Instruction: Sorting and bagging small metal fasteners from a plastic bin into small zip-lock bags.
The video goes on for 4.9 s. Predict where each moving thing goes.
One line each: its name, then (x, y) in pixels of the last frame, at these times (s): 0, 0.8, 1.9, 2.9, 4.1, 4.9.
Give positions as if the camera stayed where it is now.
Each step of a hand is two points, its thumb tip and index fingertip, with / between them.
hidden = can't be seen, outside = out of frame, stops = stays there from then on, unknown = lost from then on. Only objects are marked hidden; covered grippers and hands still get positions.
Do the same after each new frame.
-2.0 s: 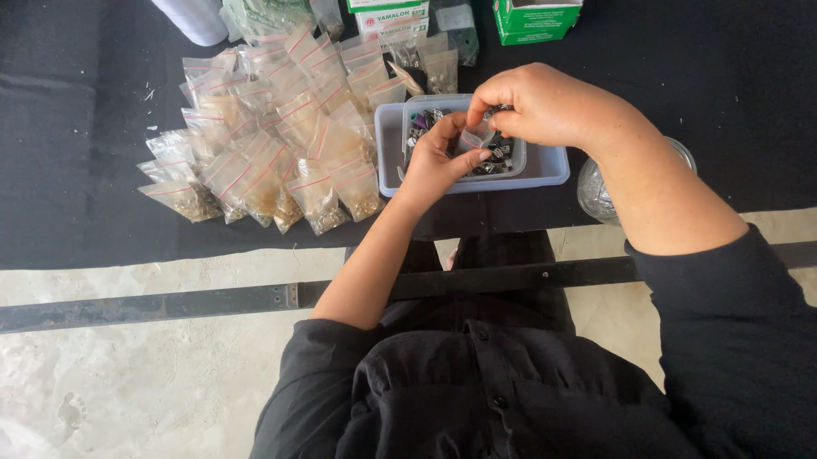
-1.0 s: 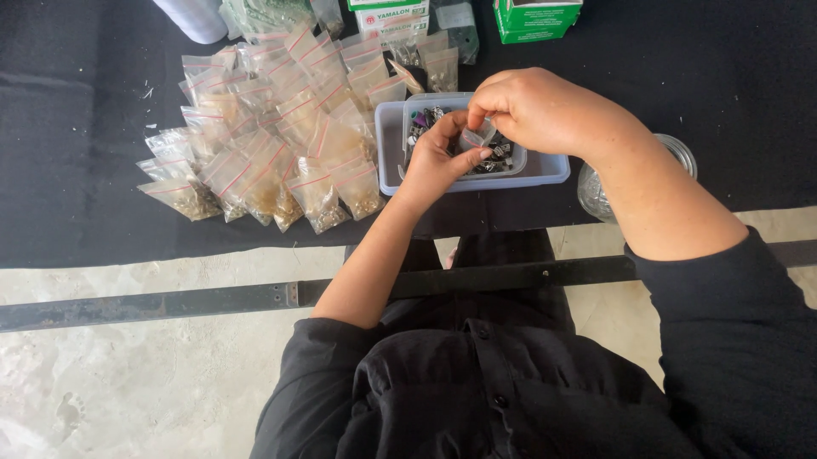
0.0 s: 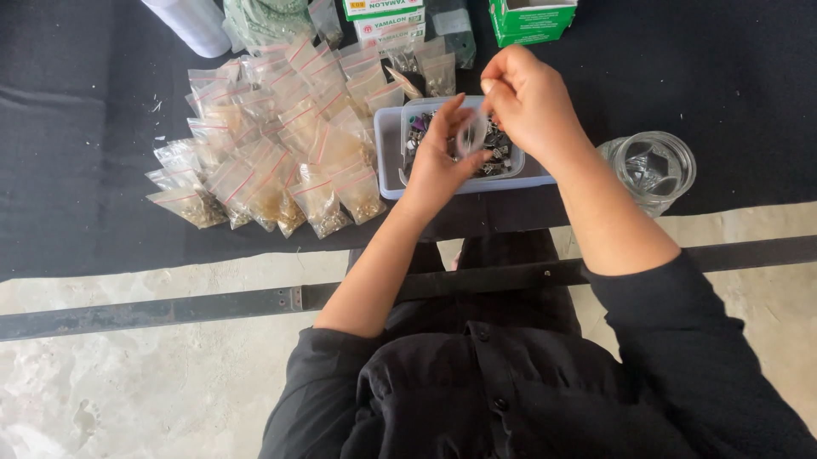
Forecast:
small clear zip-lock bag with red seal: (470, 135) (486, 129) (469, 133) (451, 143) (452, 144) (456, 159)
left hand: (487, 155)/(465, 100) (481, 164)/(475, 127) (479, 158)/(464, 143) (468, 154)/(462, 137) (445, 144)/(453, 136) (467, 173)/(463, 137)
right hand: (489, 85)/(487, 87) (497, 113)/(495, 112) (464, 160)/(473, 138) (478, 158)/(474, 136) (475, 129)/(473, 128) (473, 159)/(472, 163)

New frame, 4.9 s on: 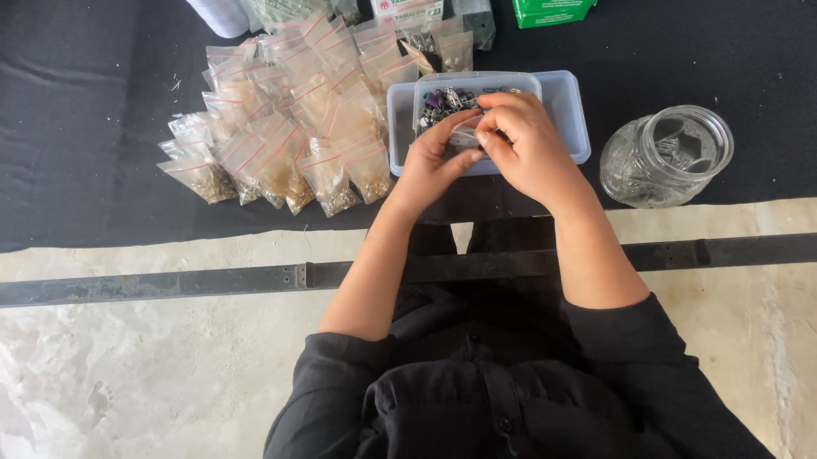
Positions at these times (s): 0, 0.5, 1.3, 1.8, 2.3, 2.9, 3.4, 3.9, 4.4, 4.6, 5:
small clear zip-lock bag with red seal: (466, 135) (469, 134) (451, 125) (454, 127) stops
handful of small metal fasteners: hidden hidden (492, 98) (511, 89) (534, 79) (510, 93) (491, 104) hidden hidden hidden (508, 112)
left hand: (477, 151)/(475, 114) (475, 145)/(469, 106) (462, 134)/(450, 99) (464, 137)/(452, 102) stops
right hand: (483, 135)/(483, 139) (509, 107)/(498, 85) (507, 90)/(497, 84) (495, 121)/(491, 120) (536, 77)/(530, 70) (487, 117)/(483, 117) (493, 98)/(489, 92) (515, 139)/(505, 139) (523, 140)/(503, 137) (521, 145)/(504, 142) (515, 113)/(508, 109)

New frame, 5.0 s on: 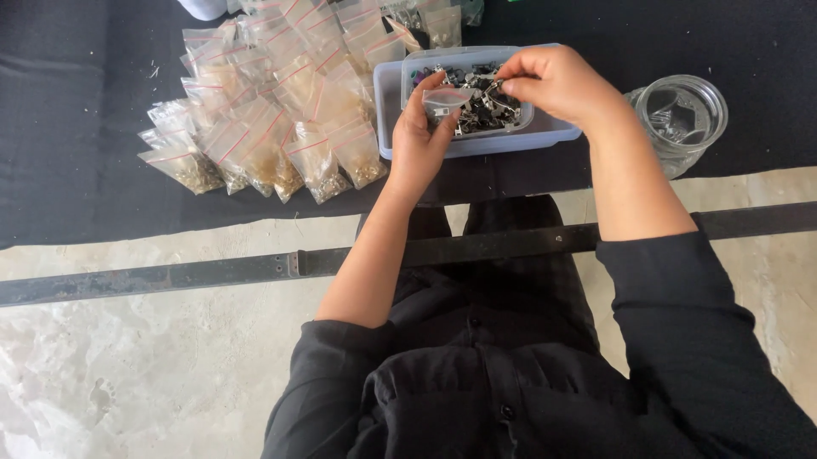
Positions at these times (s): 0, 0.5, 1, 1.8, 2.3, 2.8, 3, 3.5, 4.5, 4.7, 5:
handful of small metal fasteners: (498, 83) hidden hidden hidden (517, 70) hidden hidden hidden (504, 99) (511, 89) (508, 87)
right hand: (505, 84)/(498, 80) (508, 99)/(499, 105) (511, 105)/(507, 114) (490, 107)/(486, 109) (526, 55)/(513, 48) (491, 93)/(486, 90) (484, 94)/(483, 97) (506, 103)/(494, 112) (501, 91)/(496, 99) (503, 74)/(503, 78) (495, 91)/(485, 92)

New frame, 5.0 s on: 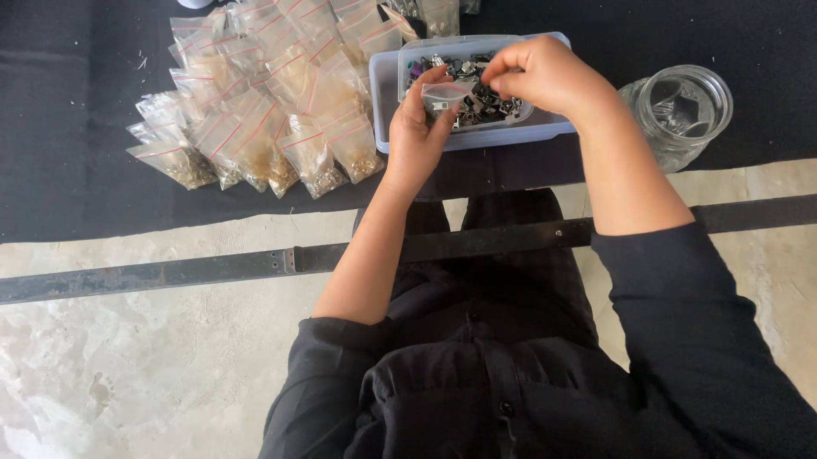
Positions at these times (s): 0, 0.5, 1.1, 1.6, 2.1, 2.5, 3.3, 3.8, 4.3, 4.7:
handful of small metal fasteners: (509, 78) (504, 76) (498, 74) (501, 72) (503, 69) (504, 67) hidden hidden (530, 63) (518, 70)
right hand: (496, 82)/(485, 83) (510, 99)/(506, 111) (498, 53)/(500, 64) (495, 81)/(494, 88) (524, 102)/(514, 112) (504, 70)/(503, 80) (503, 108)/(500, 107) (508, 99)/(500, 108) (528, 39)/(519, 45) (497, 94)/(496, 101)

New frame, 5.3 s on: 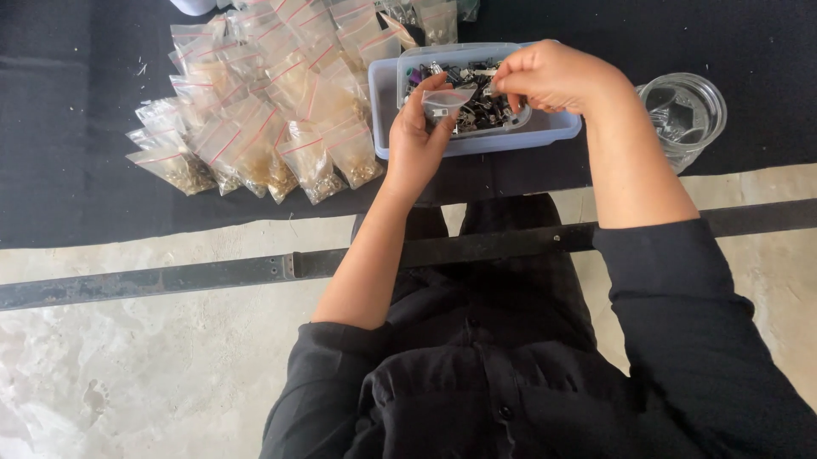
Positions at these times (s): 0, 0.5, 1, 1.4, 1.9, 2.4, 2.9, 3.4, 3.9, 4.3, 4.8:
small clear zip-lock bag with red seal: (444, 105) (444, 104) (444, 105) (444, 105) (443, 106) (442, 105) (443, 107) (441, 104) (439, 99) (462, 84) (479, 94)
handful of small metal fasteners: (498, 87) (521, 78) hidden hidden hidden hidden (522, 82) (534, 54) (514, 62) hidden hidden
left hand: (454, 112)/(442, 78) (455, 113)/(443, 77) (453, 113)/(442, 77) (454, 114)/(443, 79) (452, 114)/(441, 79) (451, 115)/(440, 79) (451, 116)/(442, 79) (450, 112)/(439, 79) (422, 92)/(442, 74) (454, 78)/(465, 64) (488, 122)/(471, 62)
right hand: (497, 86)/(495, 97) (508, 59)/(501, 63) (498, 96)/(492, 98) (483, 82)/(480, 81) (531, 104)/(521, 113) (527, 100)/(518, 109) (506, 62)/(507, 69) (542, 16)/(542, 28) (509, 18)/(503, 34) (486, 64)/(477, 53) (495, 85)/(493, 90)

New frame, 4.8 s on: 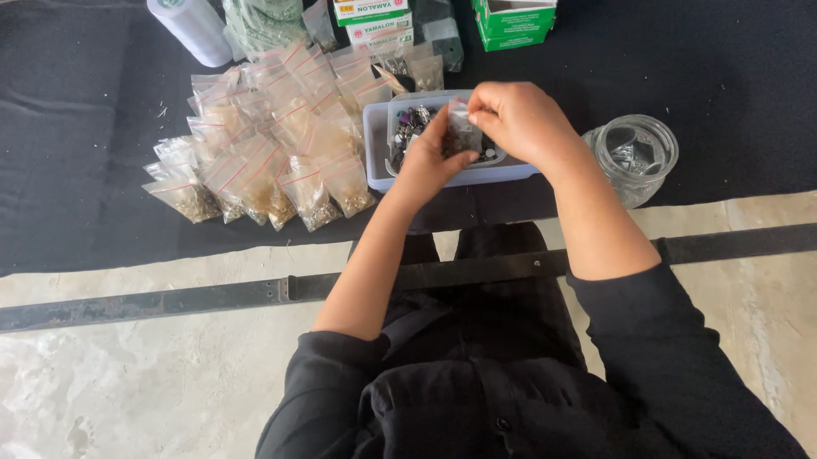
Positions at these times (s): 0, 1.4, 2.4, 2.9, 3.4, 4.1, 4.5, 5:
handful of small metal fasteners: hidden hidden (522, 90) (504, 90) (493, 99) (498, 97) (491, 98) (491, 99)
left hand: (472, 153)/(456, 102) (469, 135)/(444, 92) (457, 127)/(469, 111) (466, 133)/(469, 125) stops
right hand: (475, 121)/(473, 125) (478, 118)/(467, 104) (510, 75)/(498, 70) (484, 103)/(476, 99) (473, 118)/(464, 106) (488, 111)/(481, 113) (485, 111)/(474, 114) (478, 113)/(474, 110)

